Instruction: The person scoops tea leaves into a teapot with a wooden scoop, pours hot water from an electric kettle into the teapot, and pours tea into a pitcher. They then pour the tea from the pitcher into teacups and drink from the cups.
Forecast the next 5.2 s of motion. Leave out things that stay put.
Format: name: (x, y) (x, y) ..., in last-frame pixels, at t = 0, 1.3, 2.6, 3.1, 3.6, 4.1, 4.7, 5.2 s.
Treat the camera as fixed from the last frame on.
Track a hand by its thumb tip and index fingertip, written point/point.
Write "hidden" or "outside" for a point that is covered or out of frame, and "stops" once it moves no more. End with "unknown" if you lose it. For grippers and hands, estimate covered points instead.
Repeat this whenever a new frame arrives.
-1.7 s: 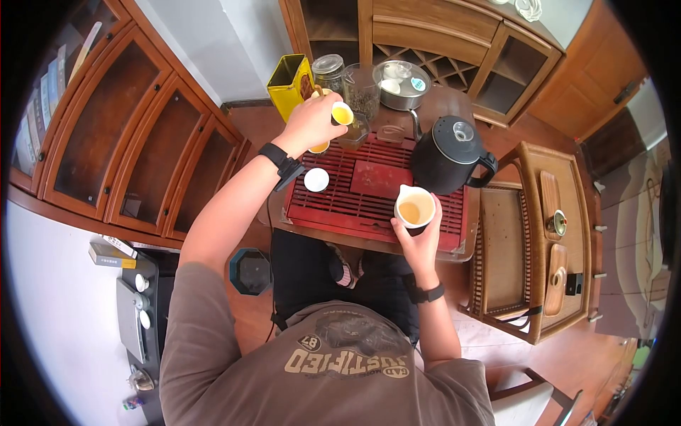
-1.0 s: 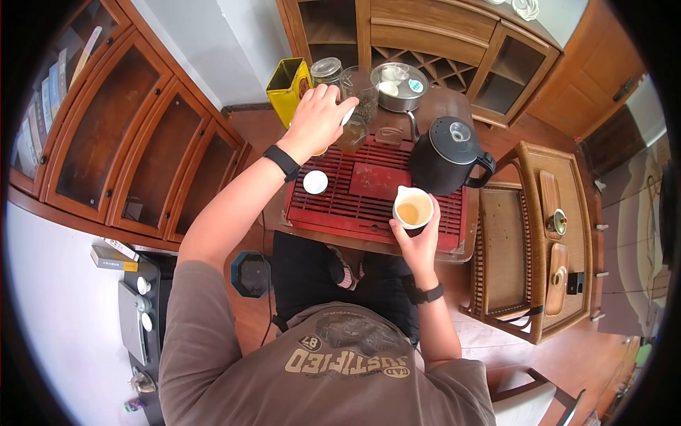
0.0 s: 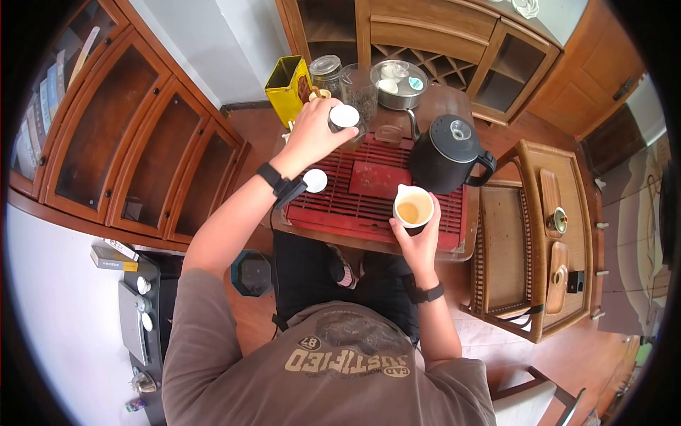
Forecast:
small teacup, dark outside and white inside: (343, 118) (371, 172) stops
small teacup, dark outside and white inside: (315, 181) (315, 181) (361, 210) stops
white ceramic tea pitcher: hidden (412, 208) (394, 208) (379, 208) (375, 207) (373, 206) (373, 207) (367, 206)
left hand: (351, 130)/(338, 105) (326, 183)/(313, 158) (365, 226)/(358, 195) stops

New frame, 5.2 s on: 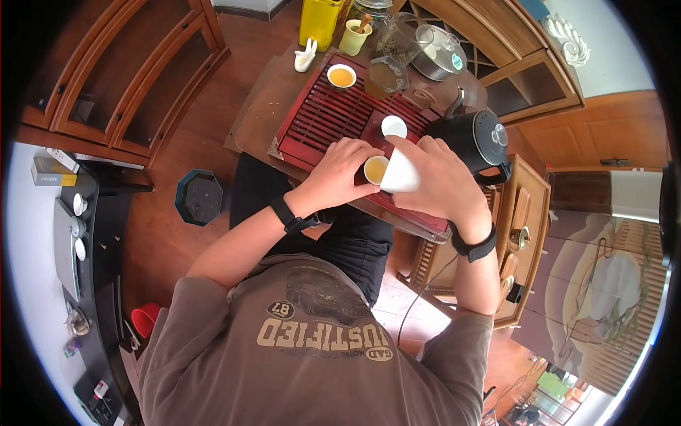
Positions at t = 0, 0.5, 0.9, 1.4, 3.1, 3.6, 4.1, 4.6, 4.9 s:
small teacup, dark outside and white inside: (376, 170) (374, 170) (376, 171) (378, 170) (470, 372) (412, 161) (351, 49) (370, 43) (380, 49)
white ceramic tea pitcher: (400, 173) (396, 175) (401, 174) (446, 187) hidden (440, 189) stops
left hand: (372, 187)/(379, 154) (374, 187)/(377, 154) (373, 188)/(378, 154) (377, 188)/(382, 153) (457, 398)/(522, 325) (392, 203)/(432, 136) (356, 68)/(353, 37) (373, 61)/(369, 33) (383, 68)/(379, 39)
right hand: (404, 193)/(393, 140) (404, 195)/(386, 145) (407, 194)/(394, 142) (426, 202)/(468, 169) unknown

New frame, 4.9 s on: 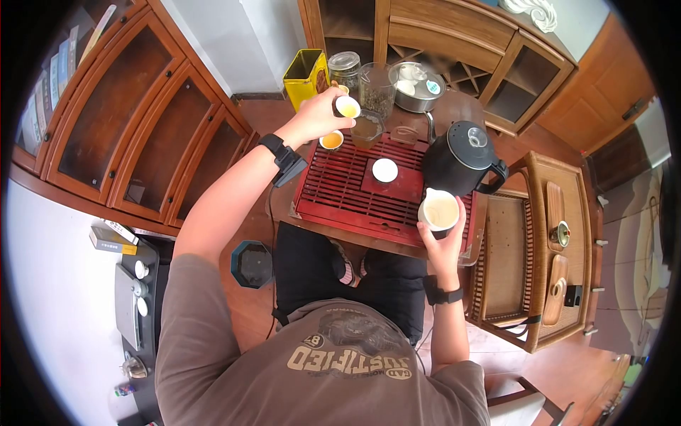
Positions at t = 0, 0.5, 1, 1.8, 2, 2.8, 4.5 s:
small teacup, dark outside and white inside: (346, 108) (359, 112) (365, 110) (367, 98) (367, 108) (346, 164) (341, 166)
left hand: (353, 123)/(345, 99) (360, 128)/(360, 102) (358, 120)/(371, 98) (362, 106)/(382, 95) (360, 117)/(373, 96) (349, 178)/(346, 148) (336, 153)/(333, 130)

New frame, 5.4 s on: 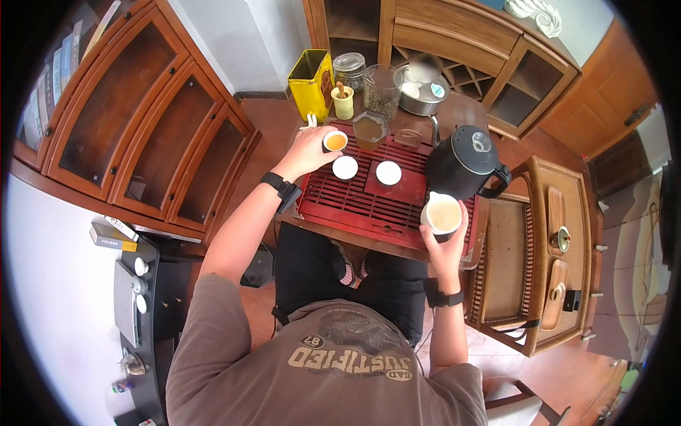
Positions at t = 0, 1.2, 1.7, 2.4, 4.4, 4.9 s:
small teacup, dark outside and white inside: (335, 142) (327, 290) (302, 261) (330, 133) (366, 113) (368, 112)
left hand: (339, 155)/(336, 133) (320, 299)/(363, 255) (340, 319)/(382, 254) (334, 154)/(339, 121) (360, 126)/(366, 100) (364, 124)/(372, 100)

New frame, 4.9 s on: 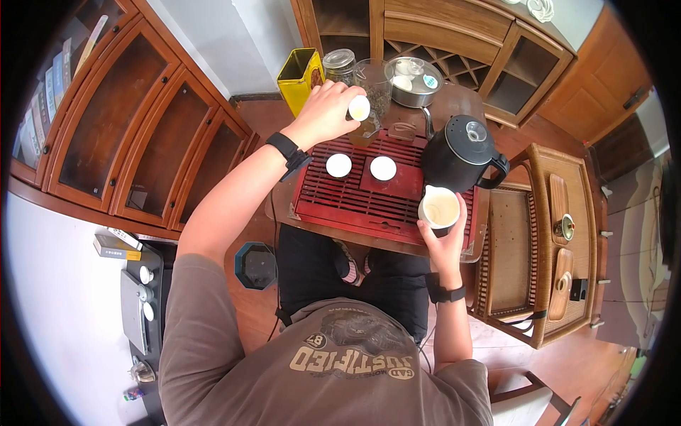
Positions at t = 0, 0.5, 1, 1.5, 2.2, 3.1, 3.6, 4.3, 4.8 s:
small teacup, dark outside and white inside: (358, 108) (350, 97) (331, 99) (323, 102) (318, 155) (320, 193) stops
white ceramic tea pitcher: (439, 209) (439, 208) (439, 208) (439, 208) (438, 208) (436, 207) (424, 204) stops
left hand: (354, 120)/(361, 96) (361, 110)/(352, 89) (345, 110)/(337, 92) (338, 113)/(327, 92) (326, 169)/(317, 142) (328, 205)/(317, 179) (328, 207)/(313, 176) (326, 207)/(313, 179) (327, 207)/(314, 182)

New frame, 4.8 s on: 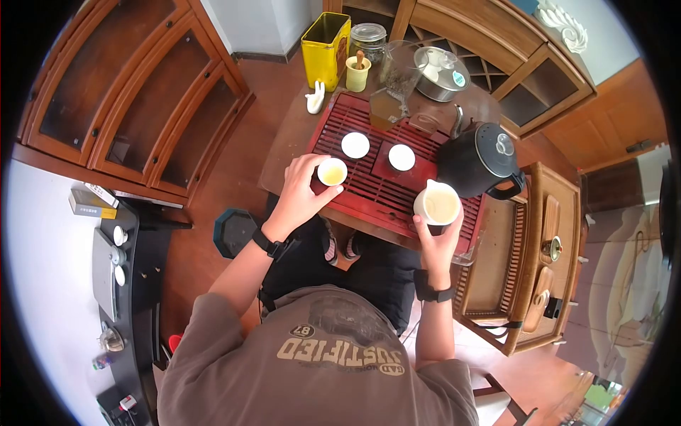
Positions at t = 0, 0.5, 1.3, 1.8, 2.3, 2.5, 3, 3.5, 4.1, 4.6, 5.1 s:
black electric kettle lid: (497, 149) (497, 149) (497, 149) (498, 149) (541, 169) stops
faceted glass tea pitcher: (387, 110) (387, 110) (387, 110) (387, 110) (387, 110) (387, 110) (387, 110) (388, 108) (386, 108) (386, 107) (399, 98)
left hand: (338, 189)/(329, 159) (337, 186)/(327, 151) (337, 188)/(323, 152) (335, 187)/(325, 152) (335, 187)/(325, 153) (334, 182)/(321, 146) (376, 129)/(380, 81) (381, 128)/(394, 86) (382, 126)/(395, 90) (382, 126)/(393, 90) (397, 121)/(410, 82)
right hand: (416, 217)/(452, 196) (415, 220)/(460, 194) (526, 179)/(518, 176) (523, 171)/(511, 178) (527, 177)/(511, 175) (524, 185)/(515, 175) (522, 220)/(521, 211) (506, 237)/(507, 228) (499, 239)/(501, 230) stops

